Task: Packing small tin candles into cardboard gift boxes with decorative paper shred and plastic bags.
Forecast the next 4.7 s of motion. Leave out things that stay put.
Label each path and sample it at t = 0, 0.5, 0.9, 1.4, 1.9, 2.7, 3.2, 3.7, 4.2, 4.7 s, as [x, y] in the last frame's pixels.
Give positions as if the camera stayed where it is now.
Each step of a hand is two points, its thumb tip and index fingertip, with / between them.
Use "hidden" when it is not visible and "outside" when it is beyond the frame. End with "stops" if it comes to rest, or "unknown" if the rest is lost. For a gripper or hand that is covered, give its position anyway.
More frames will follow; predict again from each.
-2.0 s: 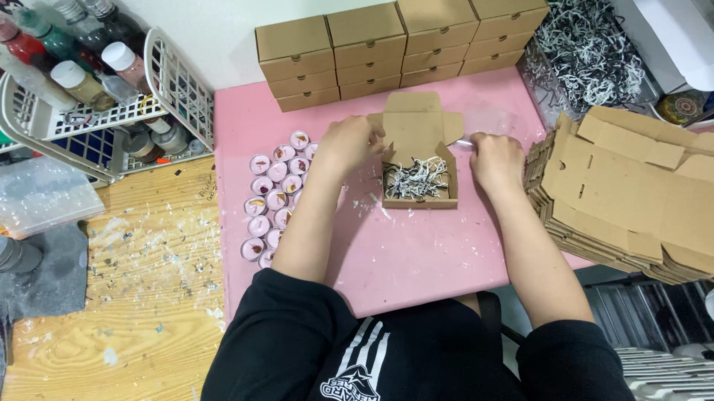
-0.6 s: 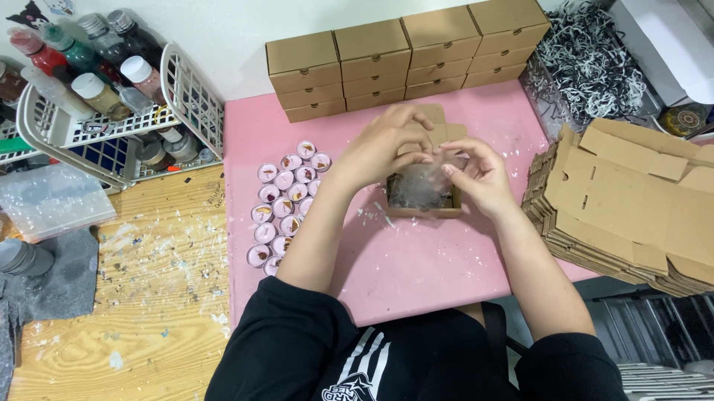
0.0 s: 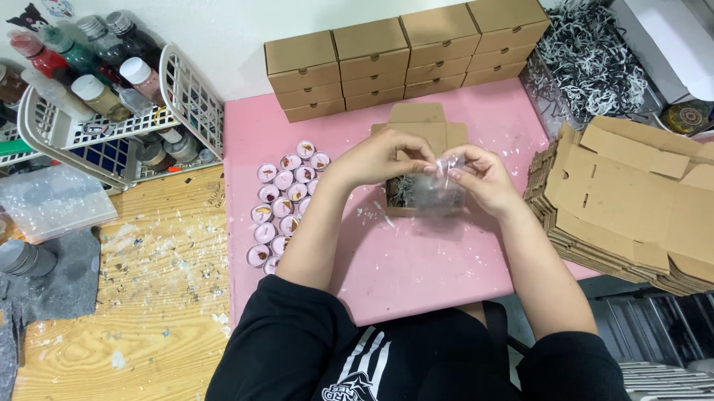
small clear plastic bag: [438, 192] [406, 154] [328, 82] [316, 86] [334, 96] [401, 199] [408, 194] [423, 134] [442, 136] [426, 171]
pink tin candle: [320, 162] [320, 162] [320, 162] [317, 162] [359, 149] [411, 149] [404, 179] [419, 137] [448, 139] [428, 171]
left hand: [428, 172]/[432, 167] [392, 137]/[388, 135] [322, 95]/[314, 86] [315, 99]/[307, 91] [330, 106]/[322, 98] [399, 173]/[401, 170] [399, 160]/[399, 158] [409, 117]/[402, 116] [420, 134]/[415, 110] [400, 158]/[395, 153]
right hand: [450, 174]/[444, 160] [427, 186]/[422, 183] [379, 188]/[375, 165] [323, 174]/[329, 154] [366, 163]/[359, 140] [433, 155]/[409, 129] [429, 154]/[412, 151] [450, 163]/[438, 151] [479, 133]/[475, 128] [453, 162]/[452, 144]

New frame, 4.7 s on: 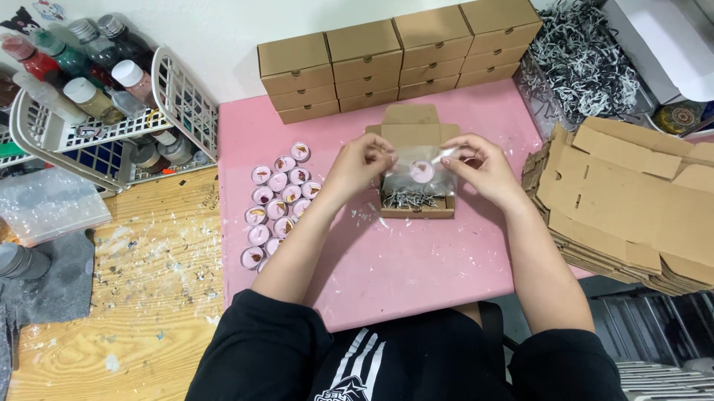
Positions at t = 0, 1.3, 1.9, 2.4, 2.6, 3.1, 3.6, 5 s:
brown cardboard gift box: [417, 187] [418, 187] [429, 176] [421, 170] [417, 164] [410, 166] [412, 166] [406, 154]
small clear plastic bag: [421, 172] [415, 192] [428, 183] [417, 175] [412, 170] [407, 174] hidden hidden
pink tin candle: [422, 172] [415, 196] [428, 184] [417, 178] [412, 172] hidden hidden hidden
left hand: [394, 158]/[390, 153] [404, 225]/[389, 160] [421, 214]/[390, 150] [417, 203]/[373, 146] [412, 197]/[368, 145] [407, 192]/[365, 149] [403, 181]/[371, 144] [382, 170]/[368, 142]
right hand: [447, 162]/[446, 145] [447, 166]/[450, 164] [452, 158]/[456, 156] [446, 155]/[445, 142] [443, 163]/[451, 138] [425, 174]/[443, 134] [428, 170]/[429, 144] [434, 158]/[425, 139]

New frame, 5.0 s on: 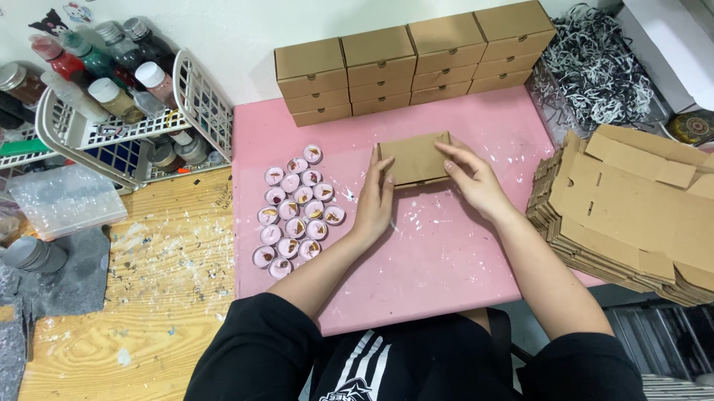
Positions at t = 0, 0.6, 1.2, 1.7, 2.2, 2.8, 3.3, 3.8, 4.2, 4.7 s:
brown cardboard gift box: [415, 160] [426, 146] outside outside [554, 15] stops
brown cardboard gift box: [640, 206] [640, 206] [640, 206] [640, 206] [640, 206] [676, 206] [474, 116] [410, 187] [417, 189] [425, 196]
left hand: [391, 176]/[378, 148] [410, 178]/[393, 142] [490, 58]/[494, 17] [493, 57]/[495, 13] [517, 69]/[529, 22] [546, 198]/[556, 185] [427, 142]/[468, 146] [396, 202]/[353, 154] [382, 270]/[382, 176] [414, 236]/[405, 178]
right hand: [443, 166]/[435, 146] [463, 146]/[454, 137] [587, 7]/[583, 2] [573, 1]/outside [611, 5]/outside [601, 146]/[595, 159] [460, 220]/[465, 211] [459, 196]/[449, 182] [480, 215]/[467, 170] [454, 235]/[457, 169]

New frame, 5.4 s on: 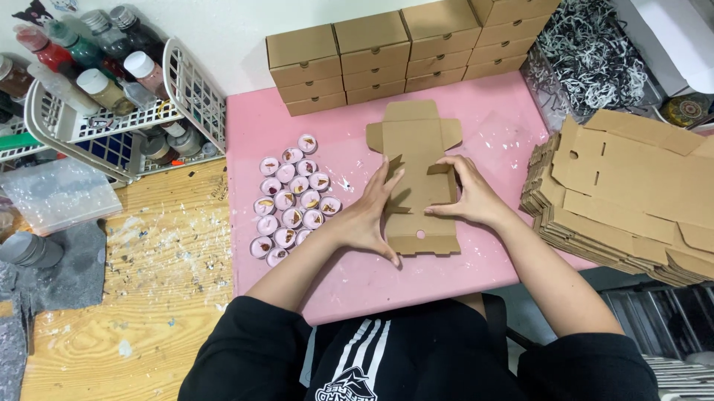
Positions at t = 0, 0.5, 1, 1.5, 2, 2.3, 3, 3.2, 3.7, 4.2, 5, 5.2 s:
brown cardboard gift box: [418, 180] [419, 173] [420, 174] [419, 174] [415, 179] [416, 180] [421, 165] stops
bunch of black and white paper shred: hidden hidden hidden hidden hidden hidden hidden [582, 76] [582, 73] [580, 63] [562, 61] [547, 52]
left hand: [396, 268]/[399, 170] [406, 214]/[394, 179] [403, 217]/[395, 204] [403, 218]/[399, 202] [405, 223]/[392, 160] [405, 221]/[395, 159] [499, 164]/[502, 119] [549, 117]/[549, 69] [570, 101]/[582, 41] [581, 89]/[578, 43] [559, 74]/[566, 42] [538, 48]/[542, 48]
right hand: [429, 213]/[439, 163] [450, 176]/[431, 164] [427, 222]/[433, 207] [426, 222]/[434, 209] [425, 222]/[429, 169] [425, 223]/[427, 169] [585, 99]/[609, 84] [596, 70]/[596, 67] [580, 75]/[588, 64] [586, 66]/[591, 47] [571, 65]/[575, 40] [576, 84]/[582, 63]

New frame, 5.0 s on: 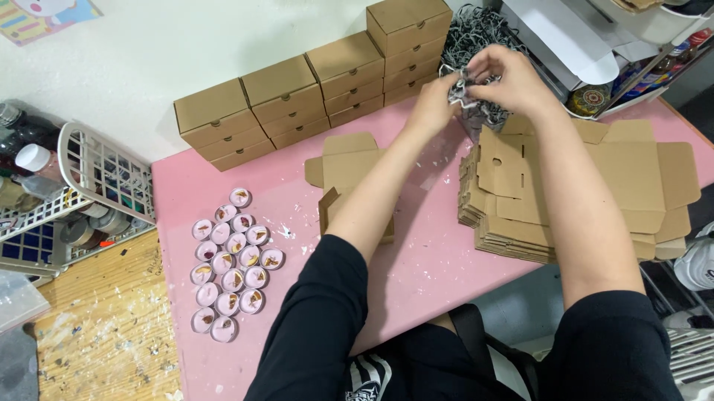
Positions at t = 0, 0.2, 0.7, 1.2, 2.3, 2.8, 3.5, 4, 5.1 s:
brown cardboard gift box: [348, 195] [348, 195] [348, 195] [348, 195] [348, 195] [348, 195] [348, 195] [353, 232] [341, 234]
bunch of black and white paper shred: [464, 89] [452, 81] [368, 88] [367, 183] [359, 229] [365, 226] [366, 226] [366, 227] [343, 238]
small clear plastic bag: [426, 165] [426, 165] [426, 165] [426, 165] [426, 165] [426, 165] [426, 165] [424, 165] [333, 191]
left hand: [465, 100]/[463, 71] [443, 79]/[447, 78] [365, 69]/[366, 94] [359, 197]/[361, 169] [339, 220]/[341, 217] [344, 229]/[351, 227] [348, 238]/[352, 221] [372, 242]/[354, 236] [326, 192]/[329, 180]
right hand: [471, 92]/[469, 70] [484, 105]/[484, 86] [516, 103]/[515, 85] [374, 195]/[371, 184] [381, 179]/[376, 167] [458, 117]/[456, 105] [411, 184]/[423, 165] [413, 180]/[423, 168] [364, 180]/[347, 152]

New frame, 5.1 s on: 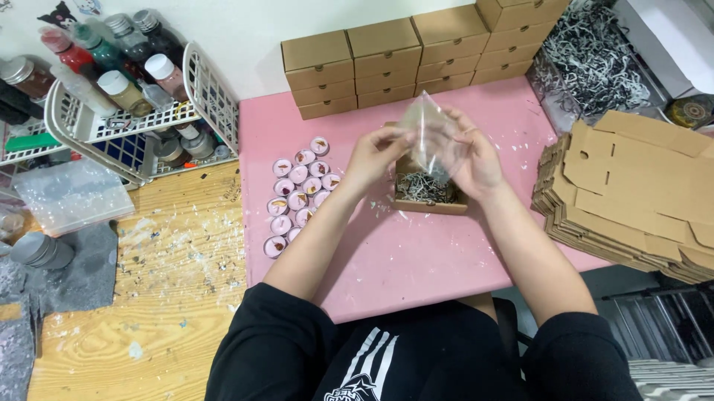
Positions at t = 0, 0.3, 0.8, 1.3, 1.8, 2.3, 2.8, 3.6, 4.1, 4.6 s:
small clear plastic bag: [430, 134] [414, 129] [417, 147] [408, 155] [400, 188] [390, 184] [378, 148] [352, 141] [390, 205] [392, 207]
pink tin candle: [340, 209] [340, 209] [340, 209] [340, 209] [340, 209] [340, 209] [340, 209] [369, 170] [397, 153] [394, 188]
left hand: [410, 141]/[412, 132] [388, 131]/[390, 132] [414, 156]/[418, 143] [403, 147]/[402, 143] [405, 168]/[407, 155] [393, 165]/[393, 158] [364, 135]/[359, 131] [346, 133]/[339, 126] [382, 173]/[385, 171] [388, 173]/[388, 170]
right hand: [456, 132]/[443, 103] [431, 154]/[422, 149] [439, 149]/[436, 150] [428, 163]/[432, 149] [416, 187]/[415, 170] [414, 189]/[410, 164] [401, 191]/[404, 181] [373, 189]/[370, 158] [414, 163]/[392, 136] [412, 176]/[396, 174]

